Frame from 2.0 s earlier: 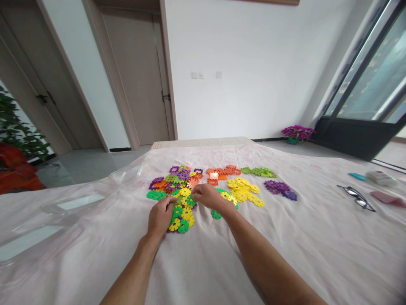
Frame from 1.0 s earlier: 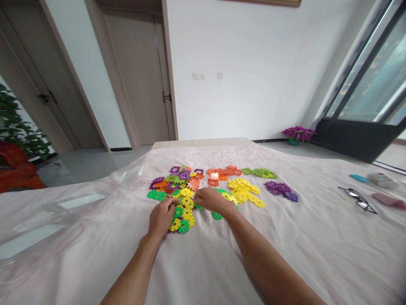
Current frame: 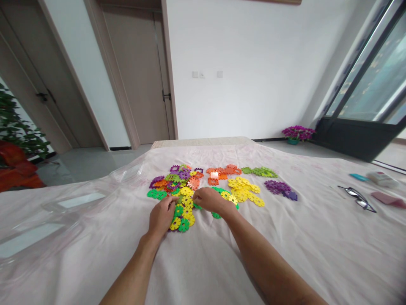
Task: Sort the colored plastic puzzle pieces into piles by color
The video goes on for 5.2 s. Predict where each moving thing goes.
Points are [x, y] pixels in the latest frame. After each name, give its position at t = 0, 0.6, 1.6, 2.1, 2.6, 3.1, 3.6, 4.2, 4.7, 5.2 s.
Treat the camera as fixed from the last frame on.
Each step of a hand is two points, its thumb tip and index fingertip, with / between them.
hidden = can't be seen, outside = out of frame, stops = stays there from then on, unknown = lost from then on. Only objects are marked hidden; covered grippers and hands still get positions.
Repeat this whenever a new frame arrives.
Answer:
yellow flower disc: [226, 196] [226, 196] [226, 196] [226, 196] [226, 196] [226, 196] [226, 196] [226, 196] [226, 194] [241, 182]
left hand: [173, 202]/[179, 199] [174, 203]/[180, 201] [168, 197]/[172, 192] [172, 201]/[174, 195] [179, 208]/[186, 206] [179, 207]/[186, 205] [184, 206]/[185, 205] [175, 201]/[178, 202] stops
right hand: [198, 200]/[194, 201] [198, 200]/[194, 201] [198, 201]/[194, 201] [197, 198]/[192, 198] [191, 205]/[192, 201] [192, 204]/[188, 203] [188, 205]/[183, 198] [222, 189]/[219, 185] [230, 200]/[224, 192] [238, 184]/[237, 183]

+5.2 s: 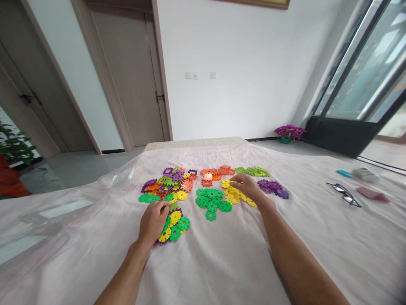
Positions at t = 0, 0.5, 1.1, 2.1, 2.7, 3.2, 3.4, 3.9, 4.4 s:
lime green square piece: [240, 170] [240, 170] [240, 170] [240, 170] [240, 170] [241, 171] [242, 171] [244, 171] [230, 172]
right hand: [230, 184]/[230, 184] [230, 188]/[229, 181] [224, 187]/[220, 184] [219, 172]/[220, 171] [206, 186]/[209, 169] [227, 167]/[228, 170] [242, 171]/[241, 173] [248, 177]/[245, 177] [230, 178]/[229, 181]

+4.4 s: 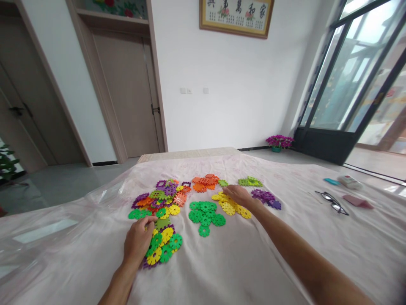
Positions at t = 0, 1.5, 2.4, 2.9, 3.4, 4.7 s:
left hand: [152, 222]/[156, 219] [117, 243]/[112, 234] unknown
right hand: [223, 189]/[223, 193] [241, 198]/[236, 196] [250, 196]/[243, 193] [251, 195]/[243, 193] unknown

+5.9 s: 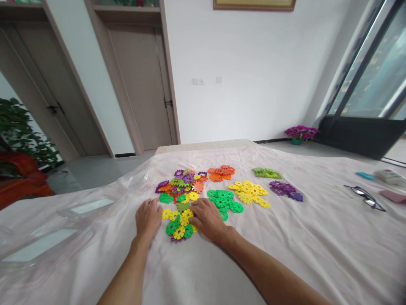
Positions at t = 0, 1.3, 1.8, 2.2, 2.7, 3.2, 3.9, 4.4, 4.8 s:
yellow flower disc: [187, 214] [187, 215] [212, 194] [249, 186] hidden hidden hidden hidden hidden
yellow flower disc: hidden hidden [190, 214] [190, 214] [190, 214] [190, 216] [243, 186] hidden hidden
right hand: [189, 220]/[188, 213] [190, 216]/[189, 214] [214, 192]/[213, 188] [248, 182]/[248, 178] [195, 215]/[190, 206] [192, 218]/[187, 218] [241, 184]/[238, 180] [204, 222]/[201, 224] [191, 236]/[192, 221]

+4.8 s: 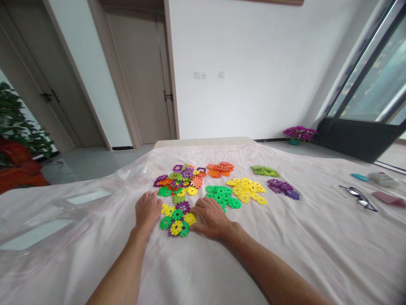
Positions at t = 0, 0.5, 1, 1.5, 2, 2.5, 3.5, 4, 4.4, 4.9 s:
yellow flower disc: [190, 219] [193, 218] [221, 187] hidden hidden hidden hidden hidden hidden hidden
purple square piece: [183, 207] [183, 207] [183, 207] [183, 207] [183, 207] [181, 209] [276, 183] hidden hidden hidden
green flower disc: [177, 215] [177, 215] [177, 215] [177, 215] [177, 215] [177, 215] [177, 215] [195, 212] [187, 224] [192, 212]
green flower disc: [184, 230] [184, 230] [184, 230] [184, 230] [184, 230] [184, 230] hidden hidden [184, 231] [207, 198]
right hand: [189, 230]/[190, 215] [193, 224]/[195, 212] [221, 189]/[225, 186] [226, 186]/[224, 180] [206, 198]/[203, 193] [185, 215]/[184, 213] [268, 183]/[266, 177] [195, 216]/[190, 210] [182, 238]/[179, 221] [207, 197]/[204, 193]

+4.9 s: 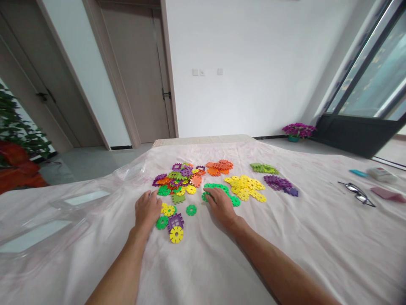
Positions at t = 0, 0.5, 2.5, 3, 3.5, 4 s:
green flower disc: [207, 197] [220, 189] hidden hidden hidden hidden
purple square piece: [176, 222] [176, 222] [176, 222] [176, 222] [178, 219] [198, 199]
right hand: [207, 195]/[203, 191] [218, 189]/[215, 184] unknown

